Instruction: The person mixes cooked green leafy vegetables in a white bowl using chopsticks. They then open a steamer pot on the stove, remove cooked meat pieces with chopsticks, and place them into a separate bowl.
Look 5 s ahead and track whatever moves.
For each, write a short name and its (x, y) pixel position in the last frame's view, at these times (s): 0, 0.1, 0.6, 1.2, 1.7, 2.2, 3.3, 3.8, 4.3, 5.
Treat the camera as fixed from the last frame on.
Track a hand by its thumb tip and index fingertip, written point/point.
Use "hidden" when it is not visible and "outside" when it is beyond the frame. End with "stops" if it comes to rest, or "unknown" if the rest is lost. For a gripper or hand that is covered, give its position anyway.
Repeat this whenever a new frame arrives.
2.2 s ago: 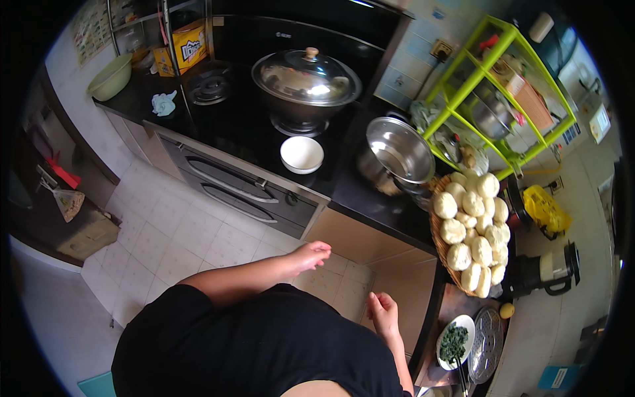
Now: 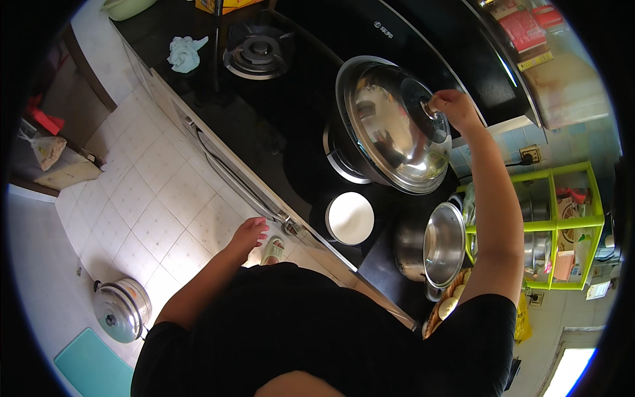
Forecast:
domed steel pot lid: (394, 124) (392, 125) (394, 125) (408, 128) stops
left hand: (264, 225)/(265, 221) (265, 226)/(265, 222) (276, 223)/(275, 218) (278, 213)/(281, 212) (274, 210)/(278, 215) (311, 267)/(308, 272) (404, 379)/(402, 375) (410, 376)/(406, 374) stops
right hand: (435, 102)/(435, 98) (431, 101)/(431, 97) (429, 100)/(435, 92) (389, 234)/(394, 220) (373, 302)/(376, 295) (369, 360)/(368, 354) outside outside stops

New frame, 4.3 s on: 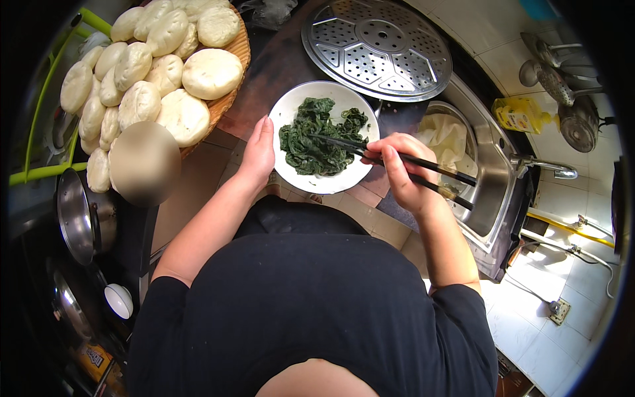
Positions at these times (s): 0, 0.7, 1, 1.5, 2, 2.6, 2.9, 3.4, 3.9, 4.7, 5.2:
pair of black chopsticks: (397, 164) (398, 165) (380, 189) (403, 147) (401, 148) (401, 142) (409, 140) (417, 141) (381, 175) (398, 150) (402, 145)
right hand: (382, 149)/(375, 150) (376, 148)/(372, 148) (353, 182)/(355, 182) (406, 131)/(392, 135) (414, 137)/(399, 138) (398, 123)/(382, 128) (405, 122)/(392, 126) (408, 124)/(397, 125) (352, 164)/(353, 168) (365, 131)/(361, 131) (411, 130)/(393, 134)

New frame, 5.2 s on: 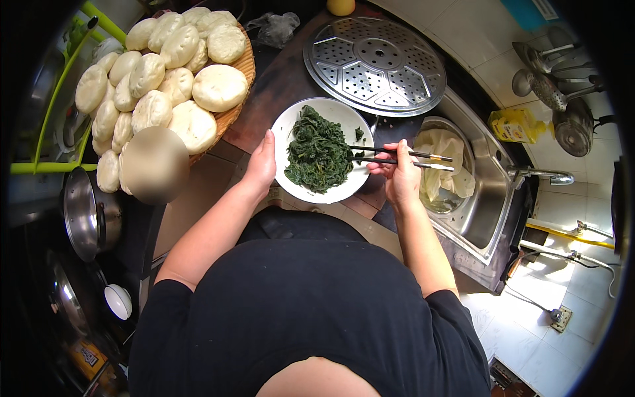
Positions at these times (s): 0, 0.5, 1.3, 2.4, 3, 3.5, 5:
pair of black chopsticks: (397, 157) (409, 147) (406, 154) (383, 169) (405, 158) (395, 157) (417, 149)
right hand: (406, 143)/(389, 147) (426, 130)/(407, 135) (423, 141)/(403, 142) (359, 156)/(355, 160) (405, 142)/(393, 147) (420, 147)/(403, 149) (410, 133)/(402, 134)

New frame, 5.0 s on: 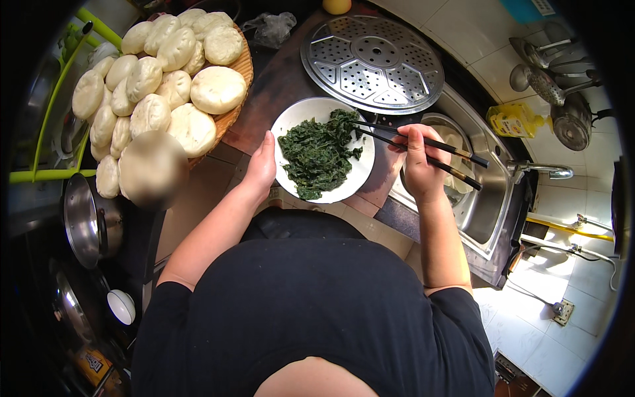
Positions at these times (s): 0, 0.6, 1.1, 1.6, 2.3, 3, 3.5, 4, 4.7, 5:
pair of black chopsticks: (417, 147) (424, 161) (423, 147) (393, 165) (389, 161) (406, 154) (396, 164) (385, 161) (372, 168) (395, 156)
right hand: (410, 131)/(401, 132) (419, 145)/(409, 149) (420, 130)/(407, 134) (402, 150)/(385, 154) (384, 145)/(370, 151) (426, 143)/(406, 144) (396, 147)/(383, 153) (369, 147)/(363, 150) (350, 155)/(349, 159) (375, 140)/(371, 142)

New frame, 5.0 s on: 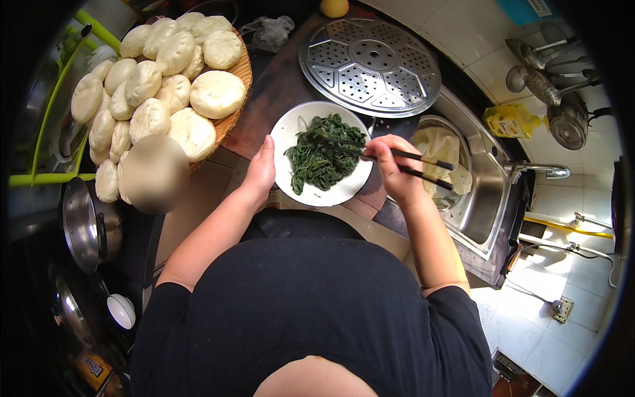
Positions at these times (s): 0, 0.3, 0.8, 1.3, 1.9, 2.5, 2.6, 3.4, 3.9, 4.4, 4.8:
pair of black chopsticks: (395, 160) (402, 157) (411, 165) (430, 187) (416, 180) (387, 193) stops
left hand: (268, 137)/(283, 139) (268, 137)/(282, 139) (264, 137)/(276, 138) (262, 174)/(265, 164) (287, 206)/(277, 186) (258, 240)/(263, 229) (268, 244)/(274, 235) (371, 328)/(372, 323) (397, 384)/(397, 375) outside (408, 384)/(407, 376)
right hand: (375, 144)/(370, 146) (385, 142)/(376, 143) (399, 152)/(394, 149) (418, 168)/(405, 171) (411, 164)/(403, 163) (385, 176)/(383, 167) (375, 220)/(374, 211) (387, 354)/(380, 351) outside/(373, 396) outside (374, 395)/(371, 391)

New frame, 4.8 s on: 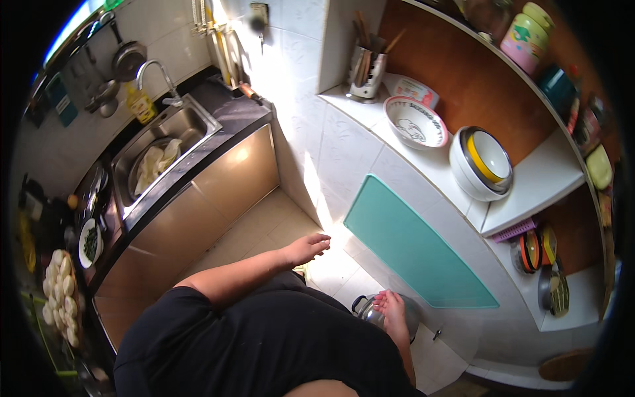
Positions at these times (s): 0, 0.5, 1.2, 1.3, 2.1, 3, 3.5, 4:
left hand: (328, 243)/(329, 240) (213, 276)/(220, 271) (159, 392)/(161, 387) (160, 396)/(162, 391) outside outside outside outside
right hand: (389, 290)/(382, 294) (296, 251)/(295, 257) (145, 353)/(152, 355) (145, 357)/(151, 359) (131, 366)/(137, 366) unknown

